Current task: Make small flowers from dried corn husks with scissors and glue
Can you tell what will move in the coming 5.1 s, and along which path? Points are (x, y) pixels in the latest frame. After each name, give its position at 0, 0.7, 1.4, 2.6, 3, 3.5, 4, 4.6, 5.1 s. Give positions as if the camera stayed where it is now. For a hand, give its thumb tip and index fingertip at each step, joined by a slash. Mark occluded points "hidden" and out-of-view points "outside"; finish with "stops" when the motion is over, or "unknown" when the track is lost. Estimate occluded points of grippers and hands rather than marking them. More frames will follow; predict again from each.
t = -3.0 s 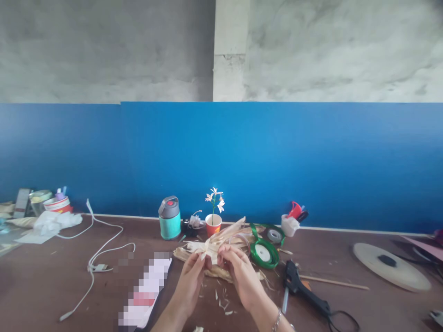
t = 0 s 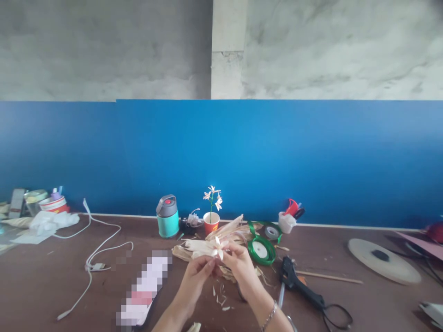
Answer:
small white corn husk flower: (219, 248) (235, 234) (219, 249) (217, 248) (217, 249) (211, 284) (211, 284) (214, 275) (206, 254)
left hand: (217, 259)/(221, 269) (210, 253)/(215, 256) (214, 259)/(215, 272) (215, 261)/(217, 260) (214, 258)/(216, 263) (198, 249)/(200, 252) (204, 255)/(205, 252) (216, 261)/(215, 267) (203, 255)/(200, 256)
right hand: (216, 252)/(219, 254) (232, 237)/(230, 240) (214, 250)/(217, 260) (212, 252)/(217, 261) (216, 248)/(217, 257) (227, 279)/(219, 282) (228, 250)/(229, 263) (227, 258)/(221, 253) (225, 250)/(220, 242)

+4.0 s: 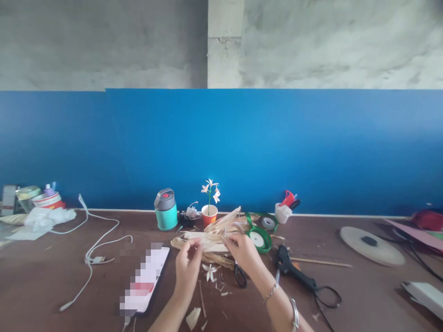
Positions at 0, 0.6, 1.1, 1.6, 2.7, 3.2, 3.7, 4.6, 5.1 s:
small white corn husk flower: (210, 272) (213, 264) (205, 244) (219, 249) hidden (257, 261) stops
black-handled scissors: (238, 271) (238, 271) (238, 271) (238, 271) (238, 271) (238, 271) (238, 271) (229, 250) (229, 250)
left hand: (203, 245)/(203, 243) (214, 251)/(213, 257) (202, 246)/(199, 247) (213, 250)/(211, 244) (189, 235)/(191, 239) unknown
right hand: (226, 240)/(227, 252) (225, 248)/(219, 243) (223, 241)/(218, 234) (221, 249)/(219, 247) (213, 221)/(214, 218) unknown

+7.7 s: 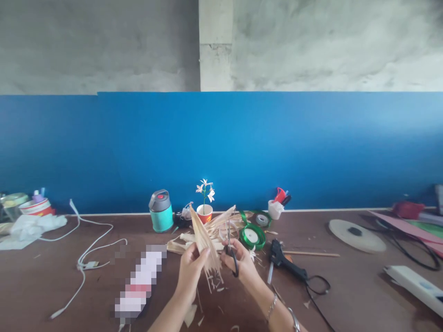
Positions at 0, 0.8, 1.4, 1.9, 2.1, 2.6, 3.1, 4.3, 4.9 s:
black-handled scissors: (230, 250) (232, 250) (234, 244) (213, 267) (216, 263) (214, 263) (214, 265) (226, 253) (228, 254)
broad pointed dried corn husk: (204, 241) (206, 242) (193, 243) (186, 244) (188, 246) (188, 246) (187, 246) (195, 248) (205, 242)
left hand: (211, 248)/(210, 246) (212, 250)/(211, 245) (199, 242)/(197, 241) (195, 240)/(194, 241) (200, 243)/(202, 244) (199, 244)/(200, 242) (199, 243)/(198, 242) (211, 247)/(211, 248) (218, 252)/(216, 248)
right hand: (219, 257)/(225, 247) (221, 255)/(226, 247) (226, 243)/(228, 245) (207, 272)/(206, 272) (208, 267)/(206, 268) (207, 270)/(207, 270) (204, 272)/(208, 272) (221, 248)/(216, 258) (214, 259)/(222, 250)

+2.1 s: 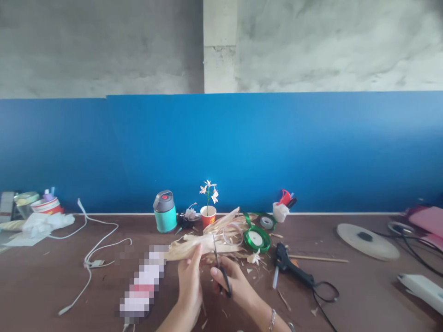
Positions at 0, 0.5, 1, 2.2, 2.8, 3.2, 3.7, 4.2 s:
black-handled scissors: (219, 266) (218, 266) (217, 268) (230, 256) (232, 256) (235, 252) (229, 256) (228, 259)
broad pointed dried corn husk: (192, 247) (192, 247) (191, 247) (199, 249) (208, 244) (210, 249) (209, 252) (208, 255)
left hand: (204, 244)/(205, 246) (203, 245)/(204, 243) (202, 244)/(201, 244) (215, 249)/(215, 250) (222, 255)/(220, 250) (222, 257)/(223, 249) (223, 255)/(223, 252) (222, 258)/(221, 252)
right hand: (212, 269)/(210, 270) (210, 273)/(211, 272) (208, 274)/(211, 274) (225, 250)/(220, 260) (218, 262)/(226, 252) (222, 258)/(227, 253) (218, 266)/(222, 255) (215, 270)/(221, 258)

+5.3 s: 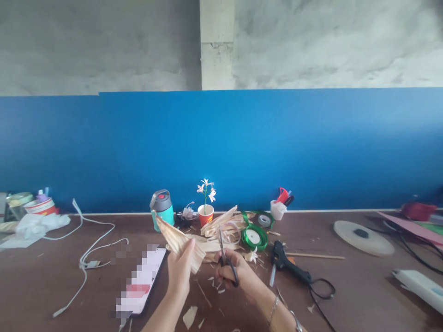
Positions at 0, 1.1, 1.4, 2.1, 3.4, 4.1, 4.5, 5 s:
black-handled scissors: (224, 259) (214, 272) (214, 271) (217, 274) (220, 274) (224, 276) (224, 277) (221, 276)
right hand: (218, 273)/(217, 260) (204, 278)/(209, 278) (204, 278)/(211, 278) (203, 283)/(213, 280) (208, 286)/(216, 284) (210, 288)/(217, 286) stops

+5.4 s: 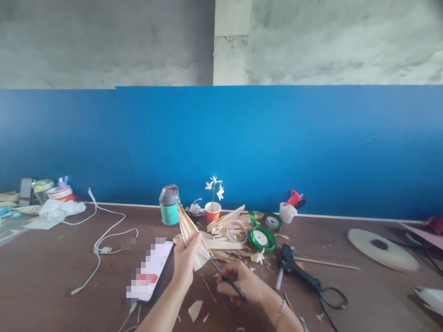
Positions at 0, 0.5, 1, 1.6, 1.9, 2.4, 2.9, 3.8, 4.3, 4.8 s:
broad pointed dried corn husk: (192, 237) (191, 238) (191, 237) (191, 239) (190, 239) (190, 241) (189, 245) (196, 252) (197, 253) (190, 241)
left hand: (201, 233)/(199, 235) (202, 235)/(201, 236) (201, 234)/(200, 236) (202, 235)/(201, 237) (201, 235)/(200, 236) (201, 236)/(199, 235) (199, 239)/(198, 237) (206, 246)/(203, 244) (210, 246)/(206, 245) (203, 236)/(199, 235)
right hand: (216, 289)/(219, 288) (215, 287)/(220, 286) (214, 288)/(219, 284) (217, 286)/(220, 284) (216, 283)/(219, 282) (212, 284)/(218, 282) (208, 282)/(216, 280) (222, 282)/(219, 278) (224, 282)/(220, 278) (217, 287)/(216, 280)

